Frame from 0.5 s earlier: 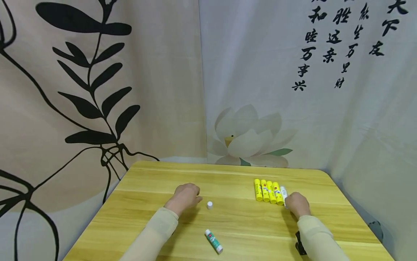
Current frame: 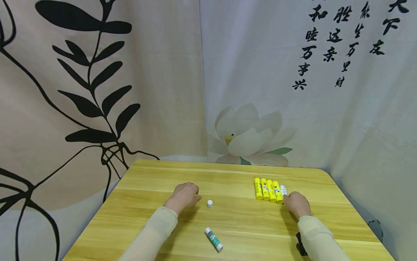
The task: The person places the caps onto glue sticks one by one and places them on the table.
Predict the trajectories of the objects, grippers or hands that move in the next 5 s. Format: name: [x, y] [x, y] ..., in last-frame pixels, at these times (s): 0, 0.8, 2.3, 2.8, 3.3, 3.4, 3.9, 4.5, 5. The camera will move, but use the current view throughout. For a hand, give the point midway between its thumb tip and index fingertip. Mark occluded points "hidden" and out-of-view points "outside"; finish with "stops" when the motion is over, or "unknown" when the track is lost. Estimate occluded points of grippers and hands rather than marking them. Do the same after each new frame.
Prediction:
green glue stick: [214, 239] [214, 239] [214, 239] [214, 239] [209, 231] [209, 230] [209, 231] [212, 229] [218, 224]
right hand: [284, 200] [276, 191] [224, 211] [214, 222] [208, 234] [207, 235] [207, 235] [213, 232] [218, 228]

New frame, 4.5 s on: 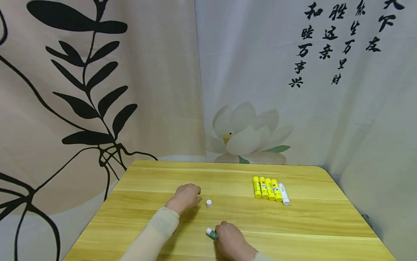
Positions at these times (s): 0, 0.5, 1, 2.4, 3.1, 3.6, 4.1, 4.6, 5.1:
green glue stick: [215, 236] [220, 230] [228, 224] [233, 216] [235, 211] [235, 209] [233, 208] [233, 208] [245, 204]
small white cap: [209, 203] [209, 203] [209, 203] [210, 201] [218, 199] [223, 200] [226, 201] [226, 202] [240, 196]
left hand: [198, 197] [201, 198] [207, 201] [207, 201] [217, 200] [222, 202] [223, 202] [224, 202] [215, 201]
right hand: [216, 239] [222, 234] [227, 228] [230, 219] [232, 213] [231, 211] [228, 208] [228, 211] [241, 206]

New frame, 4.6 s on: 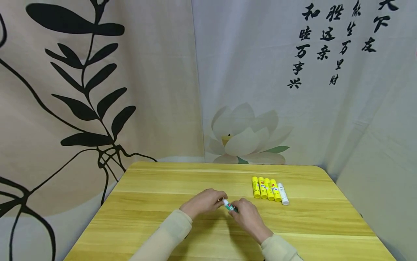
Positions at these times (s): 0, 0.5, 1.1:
green glue stick: [232, 208] [245, 204] [286, 190]
small white cap: [225, 202] [239, 197] [281, 183]
left hand: [223, 202] [214, 202] [206, 201]
right hand: [228, 212] [240, 206] [283, 193]

